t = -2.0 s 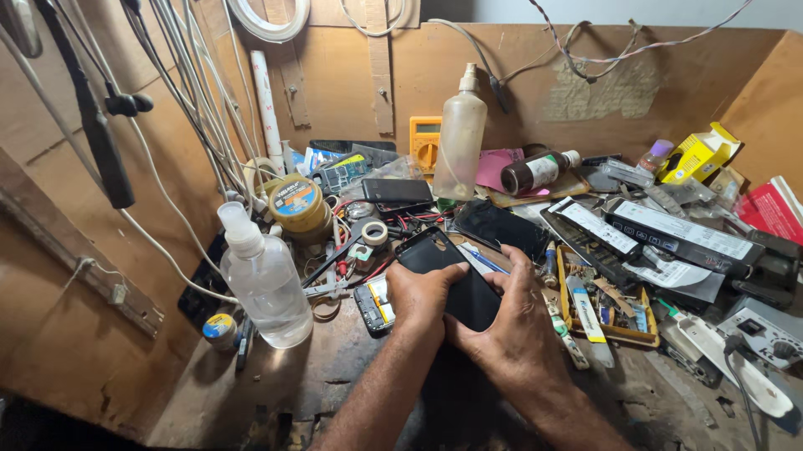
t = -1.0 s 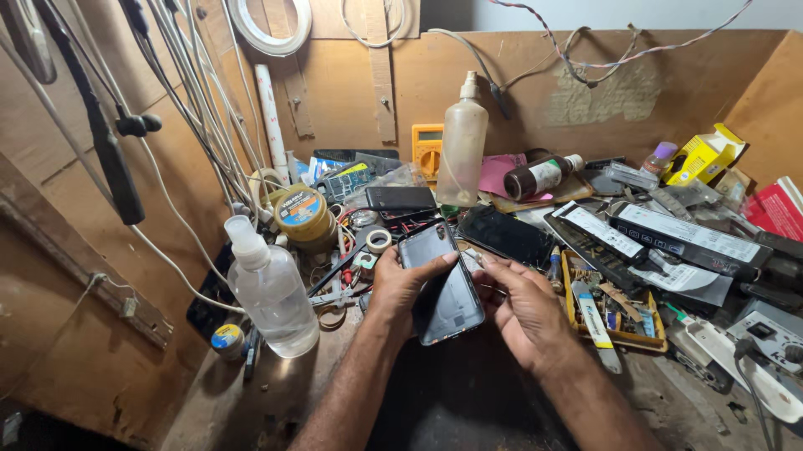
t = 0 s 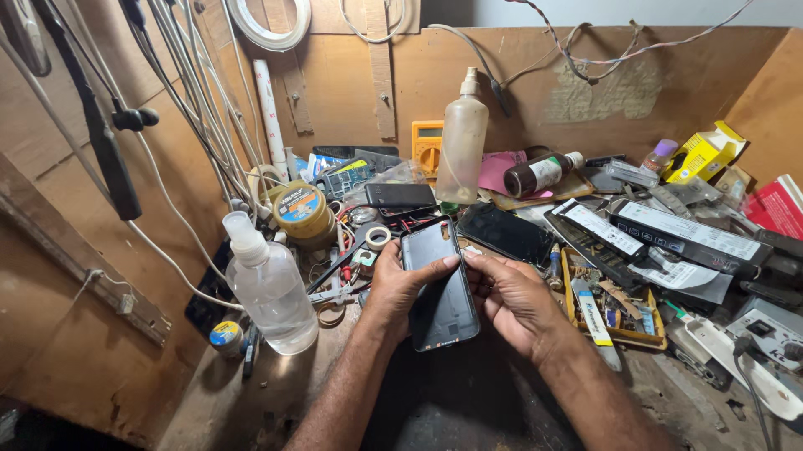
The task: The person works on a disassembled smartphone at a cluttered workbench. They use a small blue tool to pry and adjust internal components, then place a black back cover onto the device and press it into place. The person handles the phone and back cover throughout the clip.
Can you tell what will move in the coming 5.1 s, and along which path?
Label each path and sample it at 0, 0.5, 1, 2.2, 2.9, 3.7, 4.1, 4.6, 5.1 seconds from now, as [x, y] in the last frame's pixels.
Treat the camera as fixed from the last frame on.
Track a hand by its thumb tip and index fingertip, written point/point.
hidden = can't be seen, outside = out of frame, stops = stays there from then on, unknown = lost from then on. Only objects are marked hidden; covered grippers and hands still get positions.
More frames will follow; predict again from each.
black phone back cover: [439, 284] [439, 286] [439, 287] [445, 284] [443, 282] [443, 286] [420, 295] [422, 301] [427, 316]
left hand: [452, 260]/[430, 239] [453, 263]/[428, 240] [454, 264]/[431, 241] [459, 259]/[424, 234] [460, 256]/[411, 237] [456, 262]/[428, 235] [437, 263]/[437, 250] [440, 277]/[441, 253] [451, 298]/[446, 260]
right hand: [473, 254]/[460, 255] [472, 256]/[459, 259] [474, 261]/[462, 260] [485, 277]/[480, 257] [480, 298]/[476, 281] [500, 290]/[479, 290] [493, 267]/[483, 272] [474, 256]/[467, 258] [475, 265]/[471, 268]

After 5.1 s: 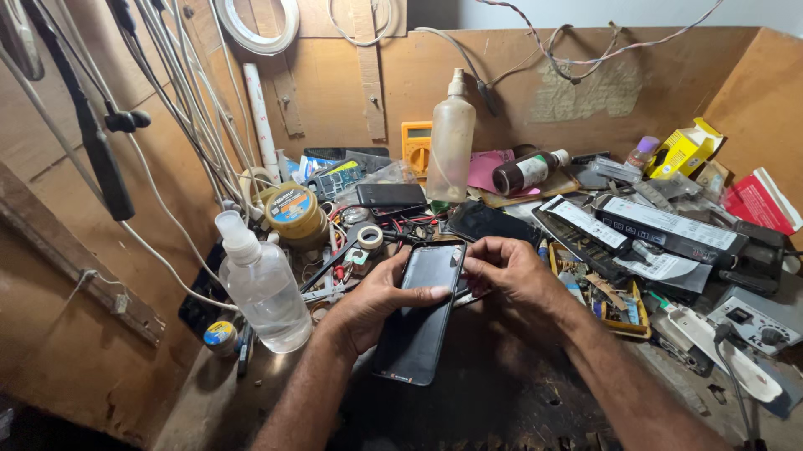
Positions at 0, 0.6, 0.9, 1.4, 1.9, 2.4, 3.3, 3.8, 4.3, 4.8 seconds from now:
black phone back cover: [420, 313] [423, 322] [426, 324] [429, 310] [438, 294] [445, 303] [440, 306] [434, 304] [430, 306] [429, 310]
left hand: [442, 294]/[438, 258] [449, 307]/[445, 266] [452, 310]/[450, 270] [448, 292]/[429, 259] [438, 265]/[412, 259] [441, 266]/[420, 253] [444, 270]/[415, 258] [440, 267]/[425, 248] [438, 269]/[431, 252] [439, 273]/[434, 254]
right hand: [466, 262]/[463, 265] [470, 276]/[466, 278] [467, 282]/[461, 285] [486, 259]/[482, 265] [469, 297]/[485, 271] [475, 305]/[490, 279] [472, 306]/[491, 277] [486, 256]/[480, 262] [462, 257]/[456, 261] [455, 257]/[444, 261]

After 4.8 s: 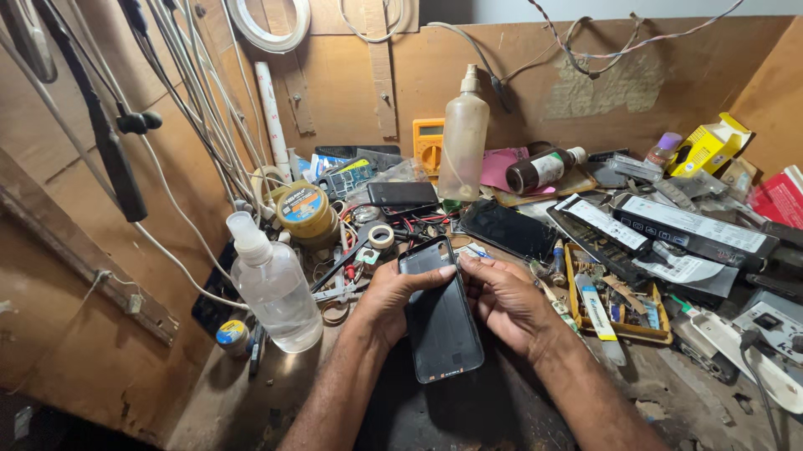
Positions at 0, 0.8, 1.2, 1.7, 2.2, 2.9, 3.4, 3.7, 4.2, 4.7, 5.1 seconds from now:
right hand: [467, 257]/[455, 261] [466, 258]/[453, 264] [465, 259]/[453, 264] [466, 259]/[454, 261] [465, 261]/[453, 266] [495, 264]/[487, 260] [502, 271]/[478, 263] [495, 281]/[471, 266] [510, 268]/[484, 259] [520, 283]/[491, 273] [499, 301]/[484, 275]

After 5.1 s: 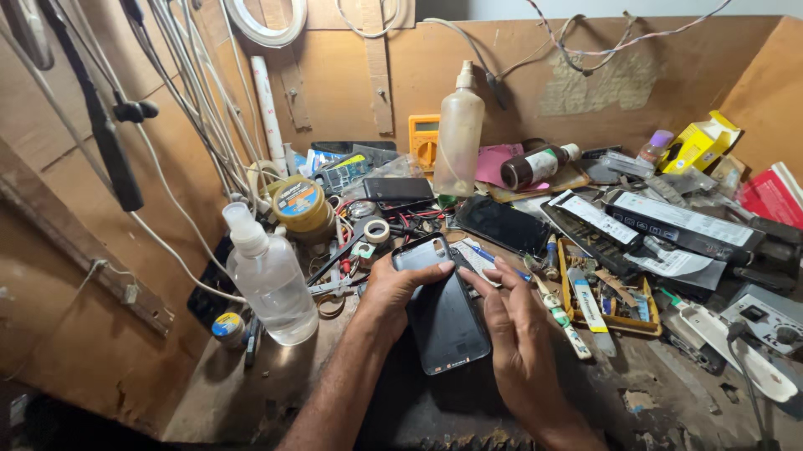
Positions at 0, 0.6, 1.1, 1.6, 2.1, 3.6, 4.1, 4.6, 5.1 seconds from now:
black phone back cover: [442, 304] [441, 304] [442, 305] [442, 305] [445, 292] [519, 280] stops
smartphone body with exposed battery: [465, 274] [465, 274] [465, 274] [465, 274] [465, 274] [437, 279] [432, 288] [432, 287] [427, 263]
left hand: [448, 268]/[436, 246] [448, 267]/[432, 245] [451, 269]/[433, 250] [450, 268]/[435, 245] [446, 253]/[426, 230] [441, 304]/[414, 256] [444, 304]/[404, 250] [441, 292]/[406, 238] [429, 231]/[433, 223]
right hand: [493, 294]/[478, 269] [504, 287]/[496, 273] [483, 282]/[480, 266] [512, 285]/[509, 275] [522, 297]/[488, 303] [564, 285]/[506, 281] [565, 281]/[504, 277] [566, 282]/[506, 276] [560, 287]/[521, 277]

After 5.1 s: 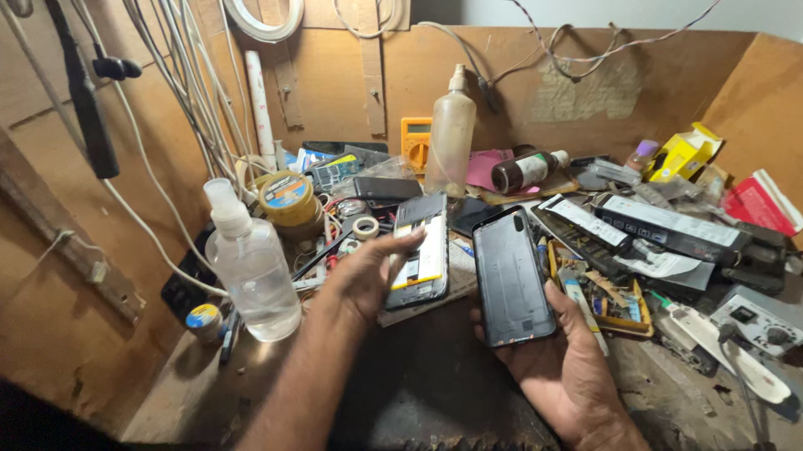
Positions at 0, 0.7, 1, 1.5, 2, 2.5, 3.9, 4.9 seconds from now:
black phone back cover: [512, 277] [497, 260] [456, 245] [442, 247] [440, 247] [441, 250] [438, 261] [466, 266]
smartphone body with exposed battery: [418, 252] [437, 262] [427, 259] [420, 251] [419, 249] [419, 252] [425, 263] [461, 268]
left hand: [419, 233]/[424, 226] [383, 235]/[437, 227] [379, 231]/[439, 216] [383, 232]/[440, 216] [387, 230]/[440, 219] [387, 229]/[440, 217] [391, 219]/[439, 214] [415, 232]/[418, 218]
right hand: [552, 286]/[512, 278] [501, 277]/[489, 270] [448, 281]/[471, 241] [431, 281]/[451, 243] [428, 282]/[451, 242] [428, 287]/[452, 246] [477, 310]/[452, 265] [494, 280]/[493, 258]

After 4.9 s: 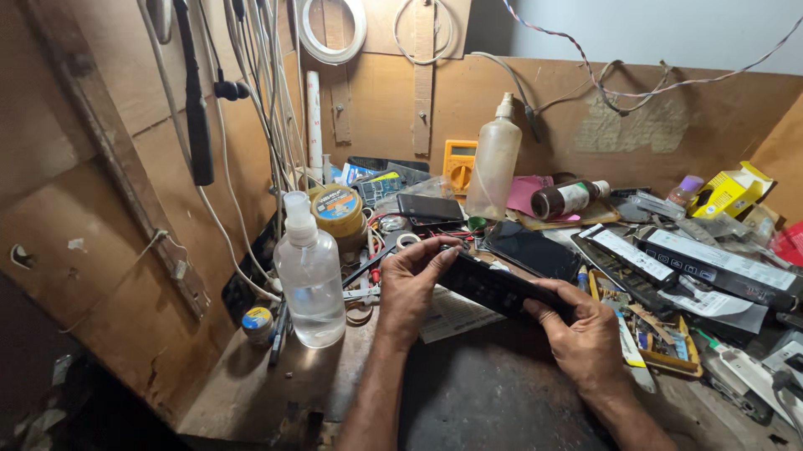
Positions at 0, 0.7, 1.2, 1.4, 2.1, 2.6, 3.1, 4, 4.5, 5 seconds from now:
black phone back cover: [502, 289] [480, 289] [507, 285] [506, 285] [491, 284] [488, 286] [477, 287] [500, 296] [503, 297] [508, 300]
smartphone body with exposed battery: [499, 291] [479, 290] [505, 285] [504, 285] [490, 284] [486, 286] [475, 289] [499, 297] [502, 298] [507, 301]
left hand: [454, 252]/[458, 238] [452, 263]/[453, 249] [458, 263]/[459, 245] [458, 267]/[459, 248] [458, 252]/[460, 236] [452, 252]/[456, 243] [457, 258]/[458, 253] [459, 259]/[460, 255] [458, 260]/[461, 256] [461, 263]/[466, 259]
right hand: [529, 305]/[529, 283] [495, 289]/[499, 264] [518, 280]/[513, 265] [521, 279]/[518, 263] [507, 287]/[511, 268] [499, 287]/[504, 266] [475, 277]/[474, 259] [506, 276]/[506, 270] [507, 261]/[506, 269] [501, 274]/[504, 280]

